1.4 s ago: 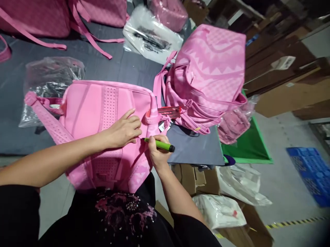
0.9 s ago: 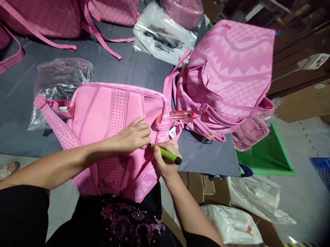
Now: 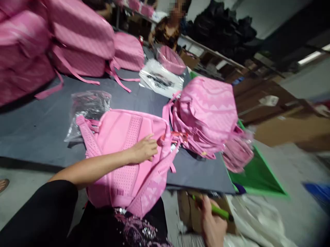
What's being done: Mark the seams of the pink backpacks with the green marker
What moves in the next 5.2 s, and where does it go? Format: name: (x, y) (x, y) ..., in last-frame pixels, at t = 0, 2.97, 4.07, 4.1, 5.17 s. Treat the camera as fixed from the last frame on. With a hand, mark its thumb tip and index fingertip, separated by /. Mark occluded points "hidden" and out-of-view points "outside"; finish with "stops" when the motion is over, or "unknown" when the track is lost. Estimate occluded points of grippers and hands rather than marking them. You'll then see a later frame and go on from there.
green marker: (212, 208) outside (156, 191) (156, 191) (155, 175)
pink backpack: (130, 158) (134, 166) (153, 203) (152, 201) (149, 193)
left hand: (155, 159)/(152, 154) (154, 158)/(151, 150) (144, 166)/(151, 146) (143, 164)/(149, 144) (142, 163)/(152, 144)
right hand: (205, 192)/(202, 197) outside (149, 189)/(145, 186) (147, 190)/(144, 186) (150, 176)/(146, 175)

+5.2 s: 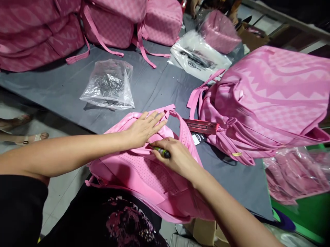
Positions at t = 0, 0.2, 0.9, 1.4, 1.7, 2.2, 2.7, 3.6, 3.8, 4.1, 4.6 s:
green marker: (161, 152) (164, 156) (162, 149) (156, 151) (151, 150) (153, 150) (149, 152) (144, 148) (145, 149) (142, 148) (142, 146)
left hand: (150, 138)/(166, 120) (149, 139)/(166, 120) (148, 134)/(165, 121) (149, 130)/(165, 122) (147, 130)/(162, 117) (147, 132)/(160, 114) (127, 137)/(151, 114) (124, 129)/(147, 112) (124, 130)/(146, 109) (123, 132)/(146, 110) (125, 129)/(145, 111)
right hand: (155, 151)/(151, 149) (157, 153)/(152, 149) (154, 149)/(151, 146) (150, 146)/(149, 144) (147, 145)/(146, 144) (149, 145)/(147, 144) (144, 147)/(142, 143) (138, 146)/(135, 140) (136, 145)/(133, 139) (132, 142)/(130, 138) (132, 141)/(130, 137)

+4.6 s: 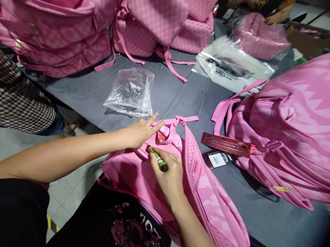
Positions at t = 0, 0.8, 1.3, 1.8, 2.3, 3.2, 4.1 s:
green marker: (158, 159) (154, 156) (207, 116) hidden hidden hidden hidden
pink backpack: (168, 184) (168, 182) (152, 163) (145, 125) (152, 138) (172, 171) (164, 180)
clear plastic bag of black tags: (130, 93) (130, 93) (130, 93) (141, 92) (192, 115) stops
left hand: (141, 137)/(164, 121) (141, 137)/(165, 120) (132, 138)/(162, 122) (137, 134)/(148, 122) (123, 142)/(146, 125) (132, 137)/(164, 123) (137, 135)/(162, 121)
right hand: (148, 152)/(147, 147) (149, 152)/(148, 147) (178, 114)/(167, 104) (160, 105)/(151, 99) (190, 134)/(187, 126) (190, 126)/(186, 124) (205, 135)/(196, 131)

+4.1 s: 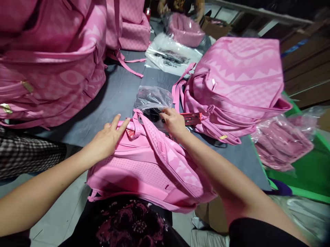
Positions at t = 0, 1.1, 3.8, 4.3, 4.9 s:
green marker: hidden (158, 138) hidden hidden (209, 197)
pink backpack: (144, 168) (152, 165) hidden hidden hidden
pink backpack: (237, 79) (237, 79) (237, 79) outside (116, 137)
clear plastic bag of black tags: (154, 104) (155, 103) (155, 103) (158, 110) (161, 102)
black tag: (155, 113) (137, 132) hidden hidden hidden
left hand: (111, 139)/(128, 119) (109, 156)/(98, 135) unknown
right hand: (166, 119)/(160, 118) (141, 133)/(140, 129) unknown

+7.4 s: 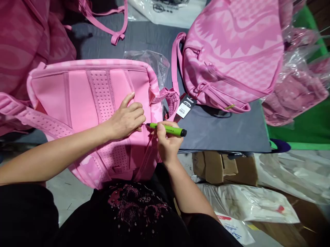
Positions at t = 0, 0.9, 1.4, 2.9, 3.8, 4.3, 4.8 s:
green marker: (167, 129) (167, 121) (163, 121) (136, 162) (131, 158) (135, 151) (136, 151)
pink backpack: (98, 120) (92, 117) (101, 124) (145, 154) (144, 154) (141, 150) (140, 149)
left hand: (145, 124)/(139, 122) (143, 122)/(138, 121) (145, 124)/(138, 115) (120, 142)/(114, 107) (116, 134)/(120, 106) (119, 133)/(124, 103) (116, 131)/(123, 104)
right hand: (160, 123)/(159, 125) (157, 117)/(155, 121) (154, 120)/(154, 125) (127, 161)/(122, 153) (126, 158)/(119, 156) (130, 151)/(124, 148) (131, 152)/(122, 146)

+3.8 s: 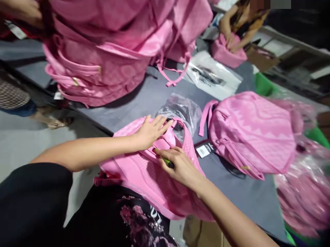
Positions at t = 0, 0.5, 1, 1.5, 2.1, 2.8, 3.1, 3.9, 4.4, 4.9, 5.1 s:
green marker: (165, 159) (167, 157) (170, 156) (166, 154) (173, 155) (171, 152) (167, 151) (157, 150) stops
pink backpack: (152, 172) (160, 160) (159, 160) (159, 159) (155, 158) (153, 156) (153, 156) (164, 166) (168, 167) (170, 167) (171, 165)
left hand: (156, 138)/(172, 121) (155, 139)/(174, 121) (156, 136)/(175, 121) (152, 132)/(169, 120) (152, 132)/(170, 119) (155, 130)/(172, 119) (154, 131)/(172, 119) (145, 127)/(166, 118) (144, 133)/(164, 117) (137, 130)/(156, 112) (139, 128)/(157, 112)
right hand: (161, 157)/(153, 153) (164, 155)/(159, 150) (166, 155)/(159, 148) (162, 151)/(156, 147) (169, 153)/(162, 148) (164, 150)/(158, 147) (163, 149)/(157, 147) (154, 148)/(149, 142) (153, 148)/(148, 144) (155, 149)/(150, 143) (155, 149)/(149, 147)

